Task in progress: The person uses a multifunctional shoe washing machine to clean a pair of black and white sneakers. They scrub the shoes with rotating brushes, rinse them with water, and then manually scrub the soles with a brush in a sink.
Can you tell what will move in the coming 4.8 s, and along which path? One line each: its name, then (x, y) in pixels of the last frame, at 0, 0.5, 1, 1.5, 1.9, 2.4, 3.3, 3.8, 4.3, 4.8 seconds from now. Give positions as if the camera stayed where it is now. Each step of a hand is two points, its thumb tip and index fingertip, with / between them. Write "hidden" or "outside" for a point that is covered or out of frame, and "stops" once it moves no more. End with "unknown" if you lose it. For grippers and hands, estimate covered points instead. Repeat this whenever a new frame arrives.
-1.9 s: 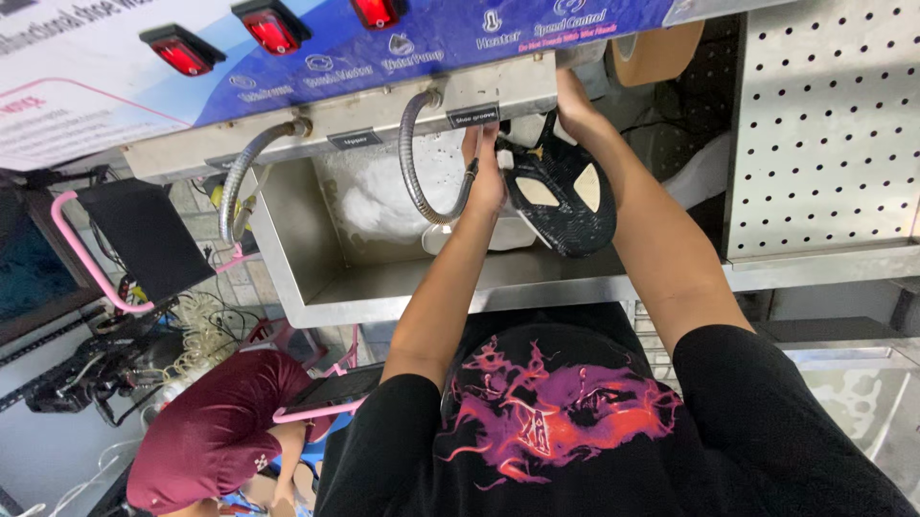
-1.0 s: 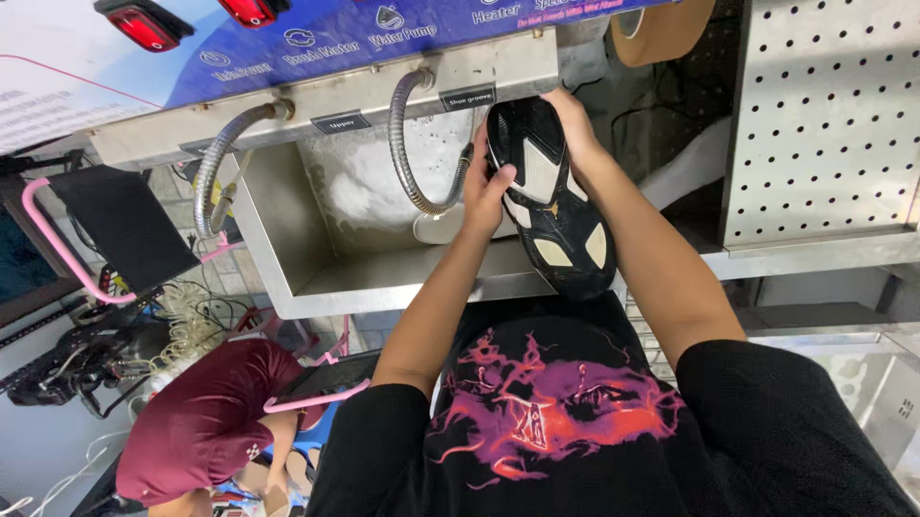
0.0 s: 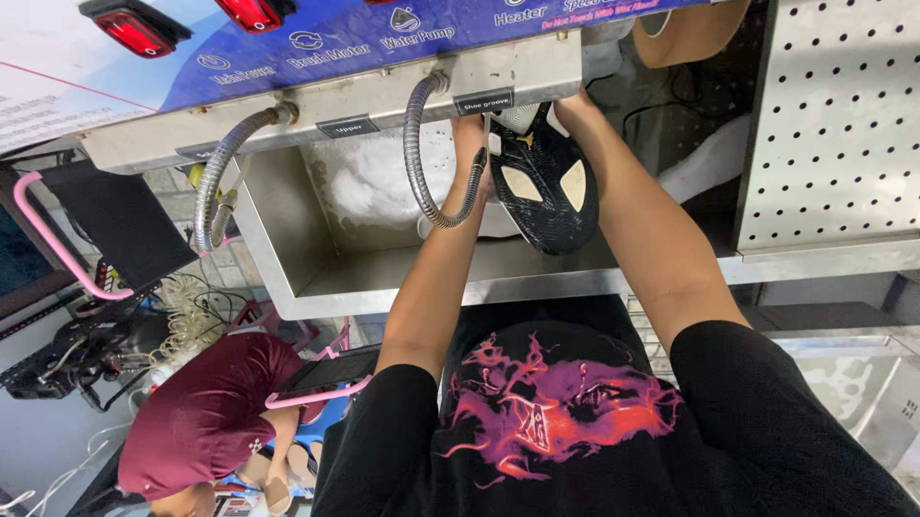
black and white sneaker: (540, 165) (534, 182) (544, 197) (556, 204) (517, 195) (488, 180) (502, 204) (591, 230) (587, 278) (464, 323)
left hand: (487, 96)/(495, 86) (472, 107)/(494, 112) (495, 147)/(502, 109) (535, 203)/(531, 128) (485, 135)/(482, 99) (446, 98)/(466, 93) (477, 141)/(469, 104) (581, 262)/(579, 180) (563, 320)/(518, 246) (486, 358)/(420, 314)
right hand: (527, 42)/(520, 31) (546, 42)/(535, 36) (570, 81)/(556, 86) (593, 116)/(558, 123) (549, 122)/(535, 94) (519, 89)/(502, 89) (531, 150)/(523, 103) (611, 258)/(639, 166) (565, 327)/(690, 296) (486, 360)/(521, 327)

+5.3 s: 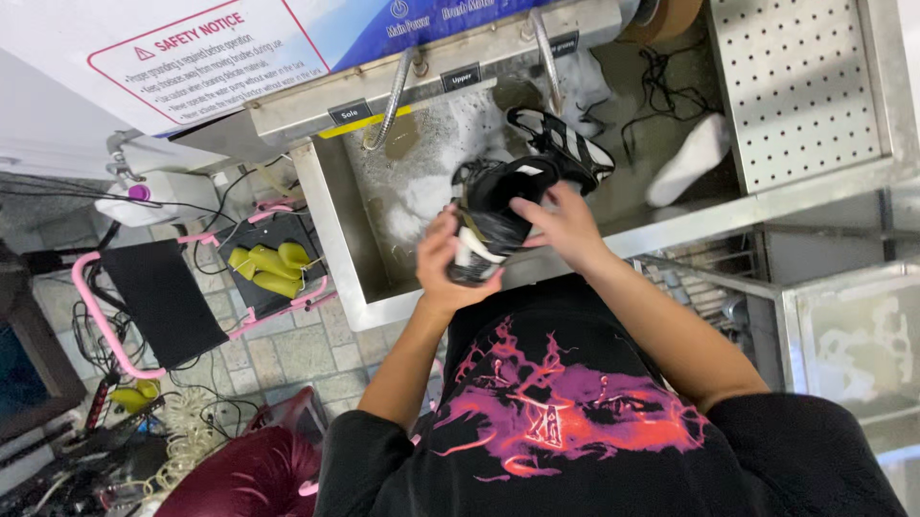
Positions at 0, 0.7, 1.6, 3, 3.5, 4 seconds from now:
black and white sneaker: (496, 215) (479, 182) (482, 171) (462, 151) (454, 150) (469, 164)
flexible metal water hose: (548, 60) (548, 60) (534, 15) (532, 22) stops
left hand: (499, 269)/(460, 239) (425, 160)/(450, 148) (421, 152)/(444, 138) (410, 92)/(435, 87) (402, 93)/(422, 86) (426, 121)/(448, 118)
right hand: (523, 210)/(526, 195) (530, 194)/(546, 186) (463, 77)/(465, 91) (496, 133)/(487, 132) (447, 80)/(430, 71) (466, 113)/(450, 105)

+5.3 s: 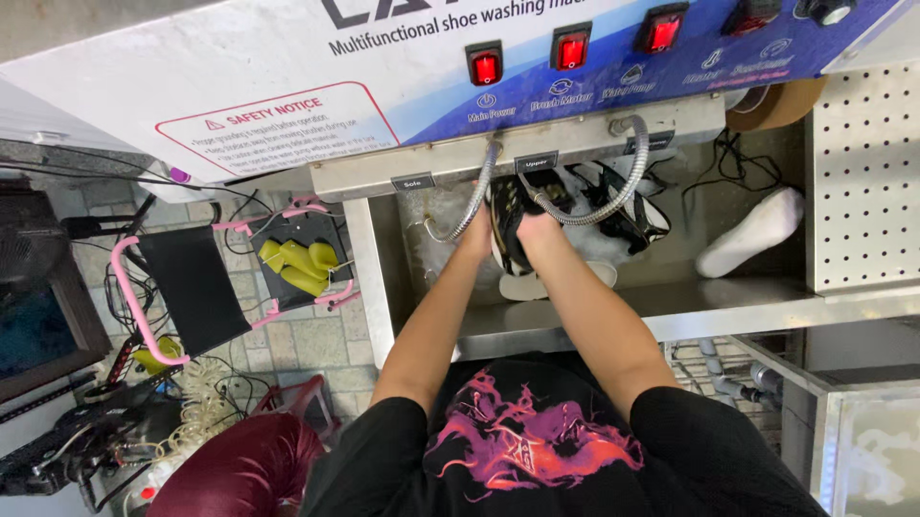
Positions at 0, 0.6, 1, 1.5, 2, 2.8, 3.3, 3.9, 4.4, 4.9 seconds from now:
black and white sneaker: (513, 215) (522, 210) (529, 233) (529, 217) (516, 205) (524, 226) (523, 222) (524, 216) (527, 219) (525, 211)
left hand: (474, 177)/(499, 170) (486, 173)/(511, 161) (485, 189)/(502, 182) (491, 158)/(504, 162) (484, 159)/(508, 160) (503, 191)/(484, 171) (505, 194)/(482, 174) (497, 182)/(507, 169) (508, 184)/(506, 181) (512, 188)/(508, 187)
right hand: (511, 154)/(497, 145) (517, 156)/(503, 148) (534, 193)/(522, 187) (517, 163)/(501, 156) (495, 153)/(477, 149) (514, 169)/(496, 168) (521, 167)/(502, 167) (558, 167)/(546, 165) (551, 181)/(532, 175) (552, 174)/(529, 174)

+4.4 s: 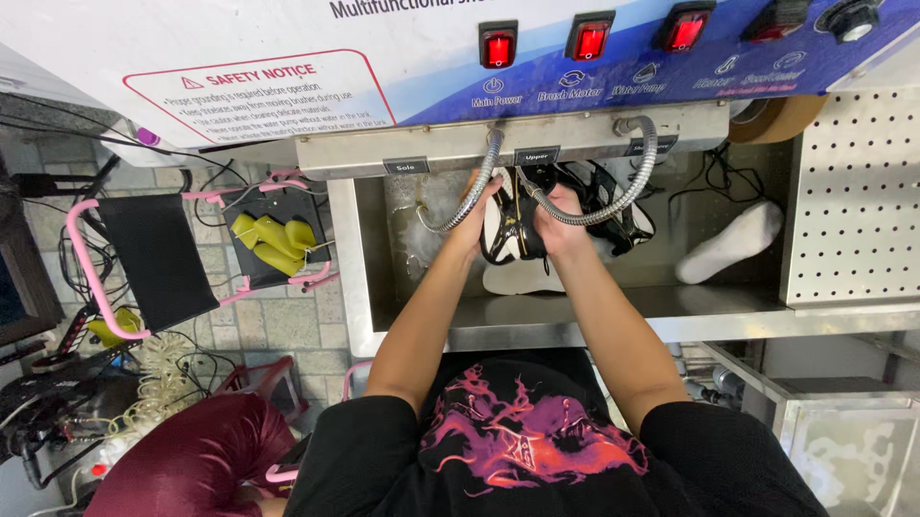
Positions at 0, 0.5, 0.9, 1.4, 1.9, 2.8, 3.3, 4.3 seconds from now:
black and white sneaker: (515, 215) (514, 207) (517, 222) (516, 208) (515, 204) (514, 205) (519, 202) (510, 191)
left hand: (499, 178)/(497, 175) (502, 182)/(498, 181) (504, 205)/(486, 172) (502, 192)/(502, 184) (490, 187)/(487, 177) (496, 187)/(494, 182) (500, 186)/(498, 173) (493, 188)/(494, 182)
right hand: (542, 178)/(523, 171) (544, 171)/(522, 170) (551, 190)/(529, 180) (554, 168)/(536, 162) (537, 185)/(537, 183) (519, 189)/(515, 171) (525, 184)/(524, 162) (517, 179)/(515, 158)

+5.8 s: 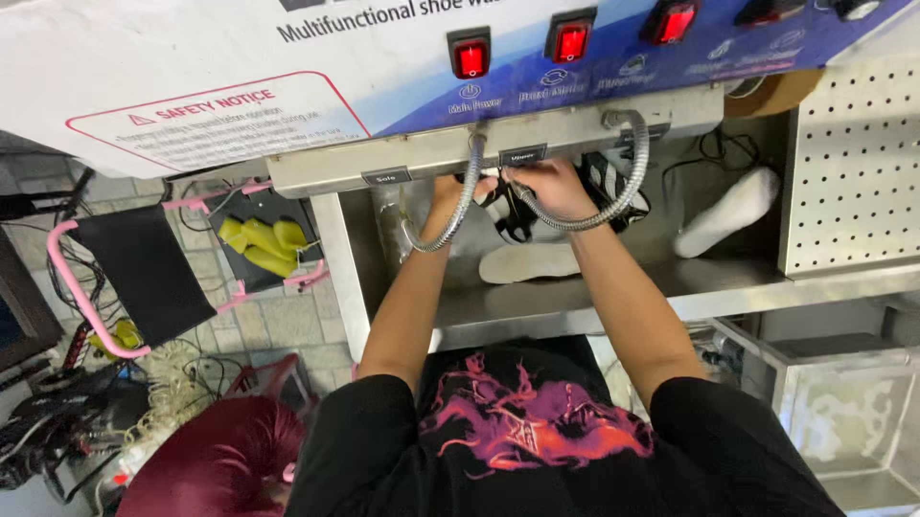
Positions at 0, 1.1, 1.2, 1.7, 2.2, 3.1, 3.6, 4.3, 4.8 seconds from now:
black and white sneaker: (507, 204) (504, 224) (501, 225) (501, 232) (497, 204) (501, 213) (497, 203) (512, 176) (518, 192)
left hand: (496, 192)/(474, 152) (493, 178)/(484, 159) (488, 170)/(471, 146) (484, 180)/(477, 164) (469, 170)/(475, 171) (477, 188)/(479, 178) (478, 175)/(482, 167) (477, 169)/(480, 171) (469, 160)/(470, 147)
right hand: (514, 173)/(507, 170) (517, 168)/(509, 164) (514, 197)/(503, 178) (520, 180)/(508, 166) (532, 157)/(518, 144) (534, 155)/(524, 153) (528, 157)/(526, 145) (527, 128)/(516, 123) (533, 203)/(527, 192)

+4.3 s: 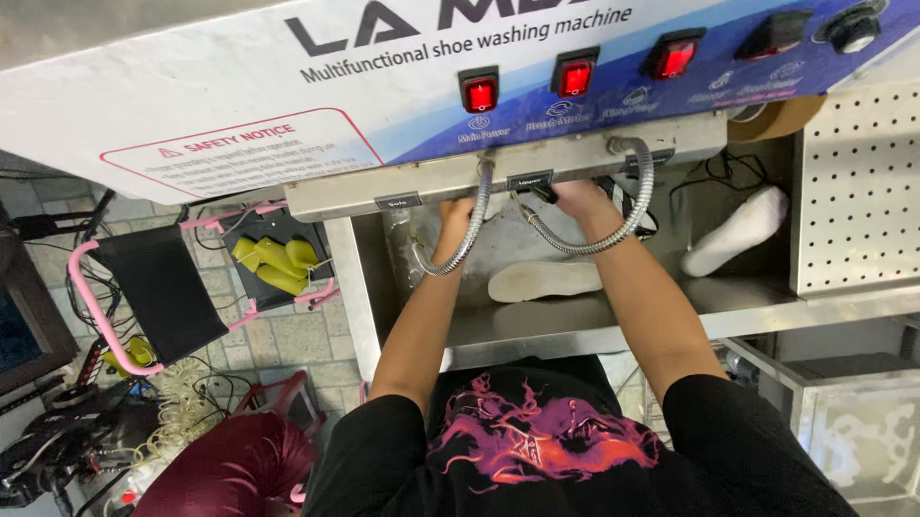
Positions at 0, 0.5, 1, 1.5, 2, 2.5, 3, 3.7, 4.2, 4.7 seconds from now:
black and white sneaker: (517, 197) (524, 213) (520, 232) (520, 226) (512, 228) (513, 234) (509, 226) (509, 218) (510, 230) (518, 218)
left hand: (483, 190)/(486, 192) (475, 183)/(476, 169) (478, 178)/(500, 172) (477, 174)/(503, 173) (472, 169)/(510, 175) (463, 187)/(510, 188) (470, 190)/(513, 186) (474, 173)/(490, 171) (478, 207)/(508, 200) (458, 145)/(478, 131)
right hand: (532, 151)/(521, 147) (538, 224)/(532, 213) (532, 218)/(524, 212) (527, 167)/(505, 156) (528, 167)/(506, 157) (530, 177)/(506, 168) (534, 166)/(509, 158) (520, 156)/(490, 149) (530, 167)/(502, 157) (515, 141)/(481, 131)

